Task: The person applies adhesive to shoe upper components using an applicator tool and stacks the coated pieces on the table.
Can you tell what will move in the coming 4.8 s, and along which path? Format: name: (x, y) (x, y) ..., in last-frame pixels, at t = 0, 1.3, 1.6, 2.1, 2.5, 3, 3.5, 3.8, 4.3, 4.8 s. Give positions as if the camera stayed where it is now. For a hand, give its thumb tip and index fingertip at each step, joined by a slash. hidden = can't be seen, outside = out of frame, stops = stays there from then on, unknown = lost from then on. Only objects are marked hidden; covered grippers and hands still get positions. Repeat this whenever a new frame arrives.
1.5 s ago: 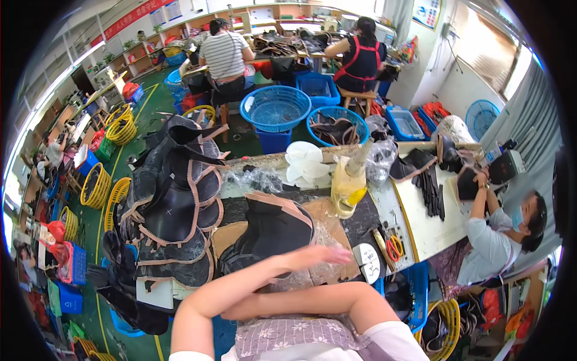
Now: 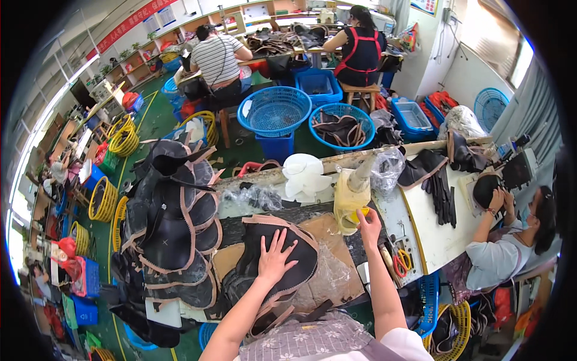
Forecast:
yellow glue brush: (359, 215) (295, 247) (297, 242) (317, 281) (356, 226) (286, 274) (265, 270) (257, 269) (248, 287) (273, 268)
black shoe upper with tan trim: (272, 257) (272, 257) (272, 257) (272, 257) (265, 268) (259, 273) (255, 275) (249, 278) (256, 273) (256, 276)
left hand: (295, 263)/(296, 242) (264, 259)/(273, 231) (264, 260)/(273, 229) (265, 261)/(274, 233) (251, 259)/(245, 241) (259, 258)/(254, 246) (253, 259)/(250, 254) (252, 261)/(249, 255) (253, 250)/(255, 245) (251, 252)/(253, 246)
right hand: (360, 211)/(363, 210) (301, 247)/(305, 247) (303, 242)/(307, 242) (323, 271)/(326, 273) (354, 223)/(354, 229) (294, 269)/(294, 267) (275, 271)/(276, 266) (269, 270)/(270, 266) (259, 287)/(261, 282) (285, 269)/(284, 265)

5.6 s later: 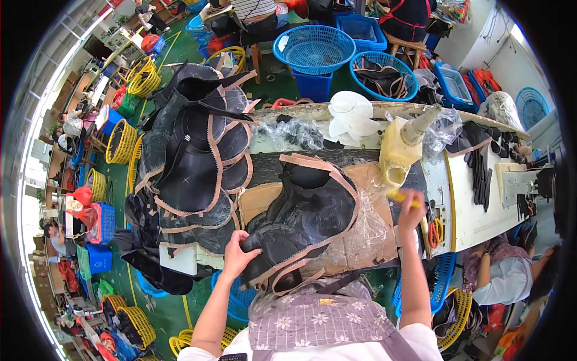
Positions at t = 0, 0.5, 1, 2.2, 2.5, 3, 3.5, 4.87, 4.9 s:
yellow glue brush: (401, 198) (326, 226) (325, 234) (350, 239) (408, 172) (294, 252) (312, 260) (410, 186) (411, 183)
black shoe upper with tan trim: (302, 215) (305, 213) (300, 215) (298, 222) (300, 221) (296, 224) (290, 230) (158, 118) (158, 118)
left hand: (260, 250)/(249, 235) (260, 244)/(256, 227) (255, 239)/(255, 225) (257, 244)/(264, 228) (255, 241)/(261, 230) (258, 246)/(266, 232) (257, 243)/(267, 229) (310, 211)/(316, 192) (311, 211)/(317, 192)
right hand: (401, 194)/(400, 197) (337, 222)/(335, 219) (329, 233)/(327, 234) (352, 234)/(353, 234) (403, 171)/(403, 173) (288, 256)/(290, 251) (312, 257)/(315, 255) (413, 182)/(410, 184) (412, 179)/(409, 181)

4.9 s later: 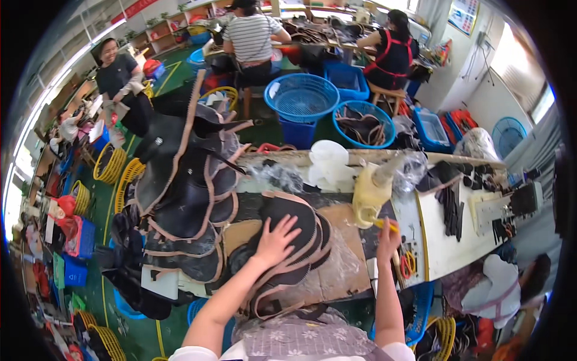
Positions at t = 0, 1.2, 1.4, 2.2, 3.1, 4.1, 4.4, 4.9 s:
yellow glue brush: (385, 225) (301, 238) (322, 231) (333, 249) (306, 242) (277, 253) (305, 238) (385, 224)
black shoe upper with tan trim: (281, 236) (281, 236) (281, 236) (281, 236) (269, 246) (273, 238) (269, 241) (285, 243)
left hand: (292, 248)/(299, 232) (278, 223)/(275, 211) (280, 223)/(278, 213) (260, 220)/(263, 210) (285, 231)/(284, 226) (277, 223)/(279, 218) (275, 223)/(275, 218) (240, 274)/(236, 259)
right hand: (385, 221)/(383, 223) (301, 238)/(305, 235) (320, 234)/(323, 232) (342, 242)/(340, 245) (305, 244)/(307, 240) (274, 259)/(278, 252) (307, 236)/(306, 234) (379, 223)/(380, 224)

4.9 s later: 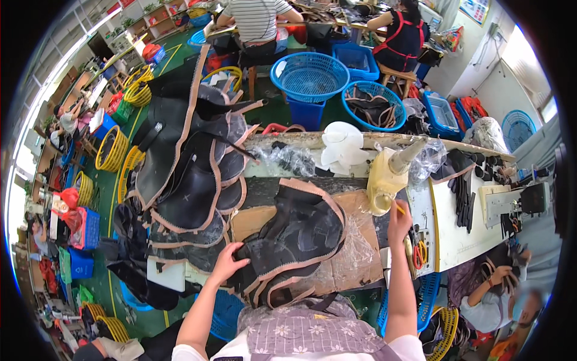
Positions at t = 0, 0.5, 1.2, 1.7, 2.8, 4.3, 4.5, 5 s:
yellow glue brush: (397, 207) (313, 227) (336, 232) (376, 208) (269, 287) (341, 215) (360, 223) (398, 215)
black shoe upper with tan trim: (296, 230) (293, 235) (294, 234) (286, 239) (281, 245) (113, 175) (96, 115) (139, 129)
left hand: (247, 262)/(242, 246) (252, 260)/(244, 243) (249, 260)/(237, 243) (239, 258)/(241, 243) (238, 259)/(248, 249) (75, 160)/(84, 139) (46, 141)/(54, 117) (111, 168)/(106, 158)
right hand: (390, 206)/(391, 207) (311, 232)/(311, 232) (337, 238)/(341, 235) (376, 202)/(375, 204) (268, 291)/(265, 285) (355, 205)/(347, 206) (373, 217)/(366, 216) (400, 212)/(398, 213)

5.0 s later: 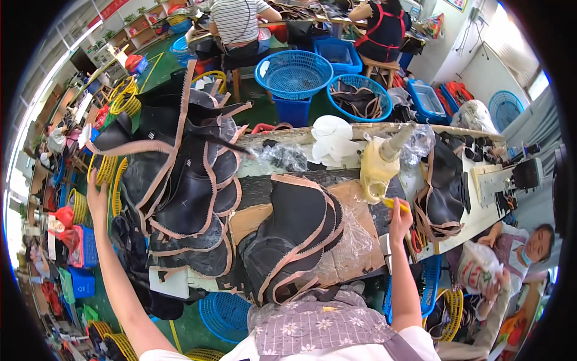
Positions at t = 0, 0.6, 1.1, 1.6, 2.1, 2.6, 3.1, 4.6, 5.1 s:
yellow glue brush: (394, 204) (384, 212) (325, 204) (336, 204) (331, 246) (390, 191) (322, 237) (302, 227) (294, 245)
black shoe upper with tan trim: (131, 140) (131, 188) (131, 188) (131, 188) (131, 188) (131, 188) (131, 188) (131, 188) hidden
black shoe upper with tan trim: (288, 230) (288, 230) (288, 230) (288, 230) (288, 230) (292, 233) (293, 236) (286, 244) (292, 236)
left hand: (105, 182)/(100, 171) (280, 200)/(276, 187) (294, 195)/(292, 184) (294, 199)/(300, 188) (289, 213)/(290, 192) (272, 217)/(269, 206) (278, 222)/(274, 213) (278, 212)/(281, 206) (274, 214)/(275, 206)
right hand: (396, 200)/(393, 201) (392, 204)/(389, 209) (324, 209)/(327, 206) (335, 206)/(337, 206) (333, 239)/(336, 238) (385, 185)/(385, 186) (334, 228)/(330, 229) (298, 236)/(301, 230) (293, 246)/(293, 244)

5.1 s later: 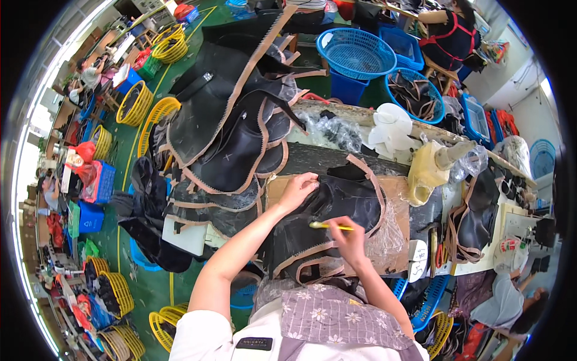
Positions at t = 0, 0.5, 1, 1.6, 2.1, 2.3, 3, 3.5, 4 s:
yellow glue brush: (331, 226) (358, 201) (369, 243) (384, 208) (419, 209) (422, 200) (334, 230) (304, 249) (388, 229)
black shoe upper with tan trim: (326, 215) (323, 220) (336, 218) (331, 212) (333, 210) (333, 208) (329, 211) (332, 209) (307, 186)
left hand: (316, 187)/(319, 179) (322, 187)/(322, 180) (333, 187)/(333, 180) (291, 227)/(288, 208) (293, 229)/(288, 209) (294, 228)/(289, 209) (289, 219)/(297, 207) (282, 218)/(291, 212) (282, 157)/(299, 148)
right hand: (330, 226)/(330, 224) (360, 204)/(361, 199) (375, 237)/(376, 236) (375, 214)/(373, 217) (414, 206)/(414, 207) (422, 197)/(421, 199) (342, 223)/(340, 225) (305, 250)/(308, 245) (401, 223)/(397, 228)

